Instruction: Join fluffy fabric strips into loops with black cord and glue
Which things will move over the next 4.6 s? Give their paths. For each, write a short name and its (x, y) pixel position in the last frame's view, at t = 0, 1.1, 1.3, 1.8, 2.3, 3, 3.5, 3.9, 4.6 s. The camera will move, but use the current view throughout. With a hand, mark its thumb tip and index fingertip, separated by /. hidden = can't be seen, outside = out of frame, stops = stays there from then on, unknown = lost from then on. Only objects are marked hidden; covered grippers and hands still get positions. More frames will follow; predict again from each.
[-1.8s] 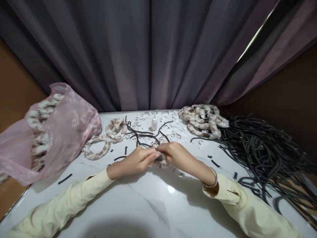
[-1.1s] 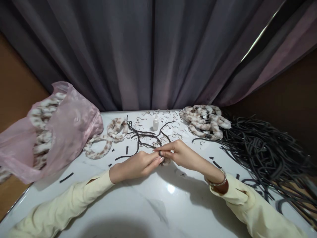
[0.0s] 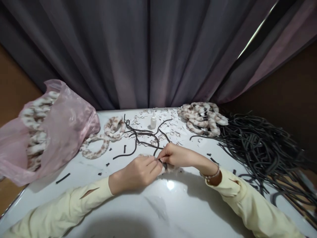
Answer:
white and brown fluffy fabric loop: (163, 167) (155, 159) (151, 156) (149, 154) (149, 159) (152, 162) (151, 161) (150, 166) (156, 166)
short black cord: (163, 163) (156, 156) (154, 157) (157, 160) (153, 160) (158, 152) (153, 151) (154, 153) (158, 145)
left hand: (157, 168)/(158, 169) (148, 161)/(152, 163) (144, 155)/(153, 157) (150, 144)/(146, 156) (151, 144)/(150, 155) (152, 148)/(150, 157) (150, 148)/(147, 157) (148, 146)/(145, 155) (149, 159)/(151, 167)
right hand: (164, 160)/(165, 169) (153, 160)/(159, 170) (153, 154)/(159, 166) (162, 149)/(157, 154) (155, 156)/(157, 157) (156, 151)/(151, 148) (163, 157)/(155, 160) (165, 156)/(155, 161) (156, 147)/(161, 150)

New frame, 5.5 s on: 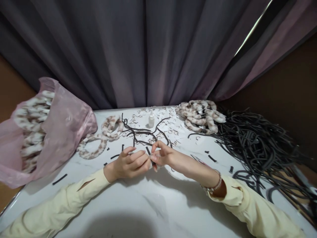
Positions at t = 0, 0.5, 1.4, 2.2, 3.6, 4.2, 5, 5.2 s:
white and brown fluffy fabric loop: (151, 162) (153, 169) (151, 168) (150, 162) (147, 165) (148, 165) (148, 163) (151, 161)
short black cord: (149, 152) (145, 158) (149, 158) (151, 155) (148, 154) (147, 153) (152, 155) (153, 156)
left hand: (145, 160)/(148, 166) (146, 166)/(149, 172) (143, 165)/(149, 163) (143, 164)/(149, 165) (149, 146)/(144, 159) (146, 151)/(144, 162) (139, 158)/(145, 168) (138, 161)/(148, 167)
right hand: (150, 157)/(154, 152) (149, 158)/(154, 153) (149, 156)/(148, 154) (150, 155)/(152, 151) (154, 155)/(146, 150) (152, 158)/(147, 157) (150, 161)/(151, 164) (152, 161)/(155, 164)

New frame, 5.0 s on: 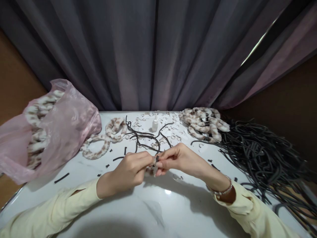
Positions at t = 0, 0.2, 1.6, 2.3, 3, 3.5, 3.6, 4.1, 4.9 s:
white and brown fluffy fabric loop: (153, 169) (155, 166) (151, 151) (149, 152) (153, 167) (153, 161) (158, 162) (160, 170) (152, 159)
short black cord: (157, 160) (158, 161) (157, 152) (157, 154) (156, 156) (155, 155) (156, 157) (160, 164) (165, 159)
left hand: (143, 162)/(148, 173) (142, 165)/(151, 172) (151, 158)/(155, 159) (150, 162)/(154, 163) (153, 159)/(147, 171) (149, 157)/(150, 162) (150, 162)/(150, 167) (152, 170)/(149, 175) (154, 167)/(153, 161)
right hand: (156, 166)/(156, 169) (158, 167)/(159, 169) (172, 156)/(162, 158) (166, 159)/(158, 160) (164, 159)/(158, 166) (167, 159)/(157, 165) (166, 158)/(159, 165) (164, 159)/(160, 160) (168, 161)/(168, 155)

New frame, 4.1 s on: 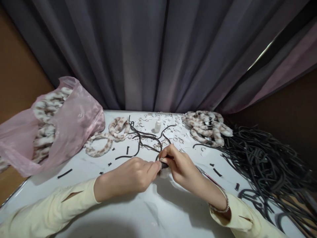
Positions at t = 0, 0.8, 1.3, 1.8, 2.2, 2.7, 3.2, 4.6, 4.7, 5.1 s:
white and brown fluffy fabric loop: (163, 171) (156, 159) (160, 175) (158, 172) (157, 174) (158, 179) (154, 188) (149, 178) (148, 177) (147, 173)
short black cord: (163, 165) (169, 160) (174, 184) (172, 181) (170, 186) (168, 189) (167, 188) (163, 171) (162, 169) (159, 163)
small white glue bottle: (158, 126) (158, 126) (158, 126) (158, 126) (158, 126) (158, 126) (158, 126) (158, 126) (158, 125) (178, 138)
left hand: (155, 170)/(152, 175) (157, 167)/(156, 162) (174, 181)/(172, 190) (170, 184)/(175, 181) (167, 186)/(161, 182) (173, 181)/(167, 179) (174, 185)/(168, 199) (167, 167)/(164, 173) (164, 164)/(162, 171) (161, 157)/(159, 166)
right hand: (167, 160)/(164, 161) (171, 163)/(172, 156) (178, 188)/(182, 183) (177, 188)/(187, 171) (180, 190)/(169, 184) (175, 191)/(169, 187) (175, 189)/(169, 186) (156, 133)/(161, 125) (152, 127)/(156, 125) (181, 140)/(175, 141)

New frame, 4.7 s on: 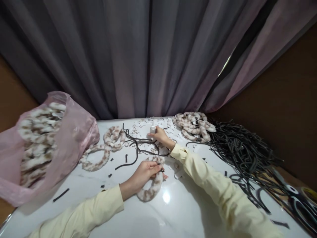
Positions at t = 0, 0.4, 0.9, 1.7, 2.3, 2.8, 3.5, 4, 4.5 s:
short black cord: (162, 170) (159, 165) (159, 165) (159, 166) (159, 166) stops
small white glue bottle: (153, 130) (173, 139) (184, 166) (180, 167) (181, 168) stops
left hand: (164, 165)/(163, 172) (160, 160)/(159, 168) (161, 161)/(157, 168) (159, 162)/(158, 168) (159, 163)/(157, 168) (159, 163)/(157, 170) (160, 164)/(157, 170) stops
right hand: (147, 133)/(151, 130) (175, 141)/(171, 143) (181, 163)/(182, 165) (177, 165)/(178, 166) (178, 166)/(179, 167) (178, 167)/(179, 167) (179, 167)/(181, 166) stops

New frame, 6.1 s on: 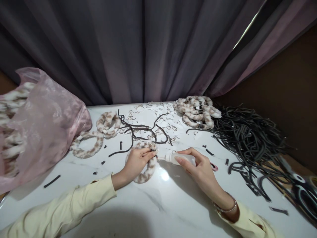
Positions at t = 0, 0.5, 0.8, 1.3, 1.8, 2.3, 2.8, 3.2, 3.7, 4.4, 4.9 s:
white and brown fluffy fabric loop: (146, 163) (145, 163) (145, 164) (145, 164) (145, 163) (144, 162) (141, 161) (142, 156) (143, 153) (145, 153) (148, 154)
short black cord: (157, 156) (156, 156) (157, 156) (156, 157) (156, 156) (155, 155) (155, 154) (152, 149) (150, 150) (151, 151) (153, 153)
small white glue bottle: (181, 159) (180, 159) (181, 159) (180, 159) (184, 151) (195, 138) (197, 137) (194, 138) stops
pink-handled thread snips: (213, 166) (213, 166) (213, 166) (213, 166) (213, 166) (213, 166) (213, 166) (203, 161) (200, 162) (170, 164) (167, 165)
left hand: (156, 152)/(151, 160) (156, 152)/(150, 160) (156, 152)/(150, 161) (156, 152)/(150, 161) (155, 152)/(150, 161) (158, 149)/(155, 157) (158, 149)/(152, 159) (155, 143)/(153, 152) (152, 139)/(154, 148) (153, 140)/(156, 148) (156, 143)/(158, 151)
right hand: (177, 156)/(179, 157) (177, 156)/(179, 157) (178, 155)/(180, 157) (177, 156)/(179, 157) (189, 148)/(189, 152) (188, 140)/(187, 136) (191, 140)/(191, 139) (200, 160)/(201, 159) (202, 155)/(197, 158) (167, 161)/(163, 158) (164, 164)/(159, 160)

